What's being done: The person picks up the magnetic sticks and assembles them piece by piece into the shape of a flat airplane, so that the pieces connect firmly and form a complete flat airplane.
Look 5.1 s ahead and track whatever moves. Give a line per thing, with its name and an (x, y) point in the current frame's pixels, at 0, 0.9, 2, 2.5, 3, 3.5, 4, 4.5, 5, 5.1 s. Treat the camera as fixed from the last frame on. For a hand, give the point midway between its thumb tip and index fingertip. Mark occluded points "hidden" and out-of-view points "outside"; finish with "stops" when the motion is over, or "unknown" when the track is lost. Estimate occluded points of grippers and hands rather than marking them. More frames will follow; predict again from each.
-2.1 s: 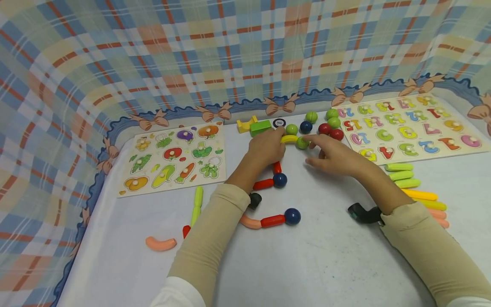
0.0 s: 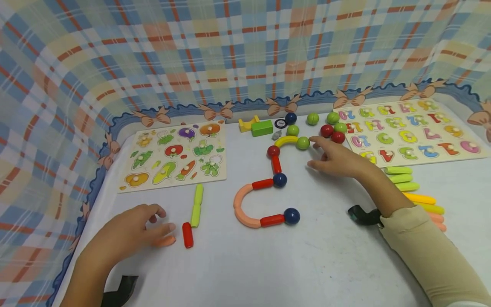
short red magnetic stick: (188, 235) (188, 235) (188, 236) (211, 258) (237, 258) (267, 258) (290, 258) (299, 234) stops
left hand: (176, 224) (178, 239) (193, 240) (218, 262) (280, 271) (287, 267) (292, 270) (295, 260) stops
right hand: (308, 153) (318, 171) (320, 178) stops

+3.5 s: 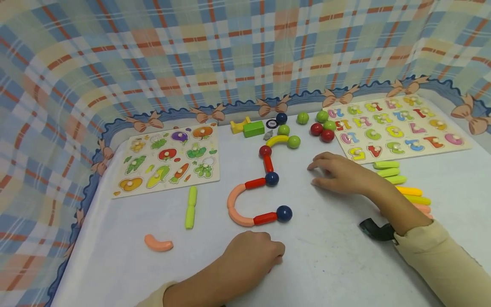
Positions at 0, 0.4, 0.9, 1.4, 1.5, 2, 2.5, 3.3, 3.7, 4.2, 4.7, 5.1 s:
dark blue magnetic ball: (282, 119) (282, 119) (282, 119) (282, 119) (282, 119) (282, 119) (282, 119) (280, 116) (279, 113) (301, 142) (316, 253) (304, 279)
short red magnetic stick: (259, 255) (282, 254) (290, 230) (292, 228) (291, 228) (288, 228) (288, 238) stops
left hand: (280, 263) (285, 266) (288, 256) (290, 255) (290, 255) (290, 254) (289, 231) stops

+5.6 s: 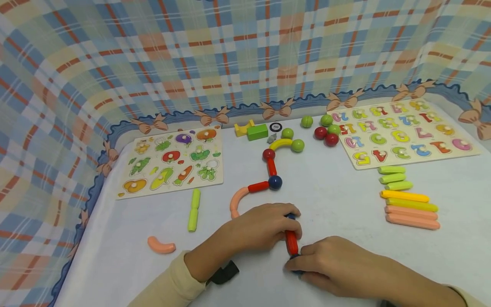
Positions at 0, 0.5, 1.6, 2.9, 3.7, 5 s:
pink curved magnetic stick: (160, 247) (160, 247) (163, 248) (311, 276) (322, 262) (321, 266)
red magnetic ball: (331, 140) (331, 140) (331, 140) (331, 140) (331, 140) (334, 228)
left hand: (294, 236) (293, 237) (174, 245) (303, 279) (313, 268) (311, 272)
right hand: (295, 275) (297, 272) (325, 221) (331, 211) (330, 160) (331, 227)

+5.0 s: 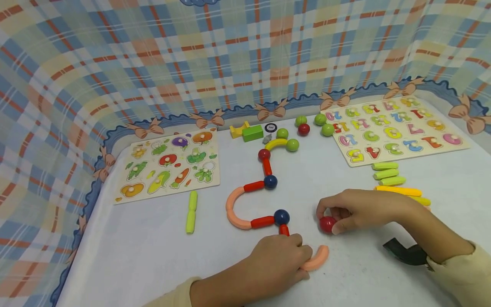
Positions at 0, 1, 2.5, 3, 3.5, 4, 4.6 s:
pink curved magnetic stick: (317, 262) (317, 272) (323, 271) (327, 268) stops
red magnetic ball: (328, 224) (334, 251) stops
long pink magnetic stick: (415, 216) (415, 216) (415, 216) (388, 214) (391, 219) (375, 227) (332, 222)
left hand: (308, 269) (305, 276) (316, 279) (320, 276) stops
right hand: (326, 224) (336, 249) (395, 206) (391, 217) (387, 225) (365, 223) (335, 217)

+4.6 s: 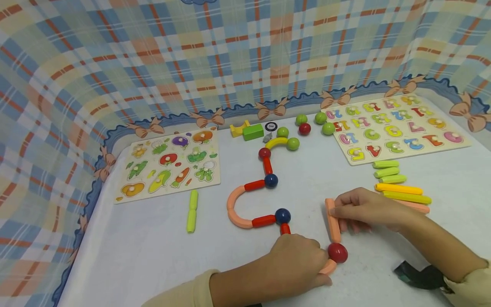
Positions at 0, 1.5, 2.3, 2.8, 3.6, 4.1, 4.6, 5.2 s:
pink curved magnetic stick: (328, 268) (330, 271) (322, 276) (316, 280) stops
red magnetic ball: (338, 252) (341, 263) (342, 268) stops
long pink magnetic stick: (333, 221) (329, 231) (329, 235) stops
long pink magnetic stick: (414, 206) (414, 206) (414, 206) (388, 202) (353, 206) (301, 164) stops
left hand: (322, 276) (325, 274) (326, 272) (317, 245) (280, 146) (275, 148) (275, 148) (295, 155)
right hand: (336, 215) (329, 231) (340, 231) (384, 203) (348, 205) (301, 164) (304, 144) (307, 134)

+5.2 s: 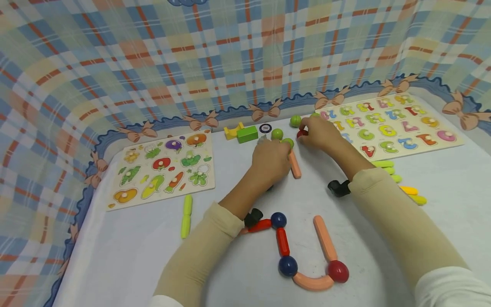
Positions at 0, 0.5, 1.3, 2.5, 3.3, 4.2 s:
red magnetic ball: (302, 135) (310, 165) (311, 197) (313, 210) stops
long pink magnetic stick: (295, 164) (295, 164) (295, 164) (295, 164) (291, 153) (294, 164)
green magnetic ball: (322, 130) (322, 130) (322, 130) (322, 130) (319, 147) (303, 183)
left hand: (290, 157) (324, 232) (325, 250) (324, 237) (301, 173) (296, 168)
right hand: (301, 135) (310, 165) (311, 194) (325, 127) (318, 145) (305, 183)

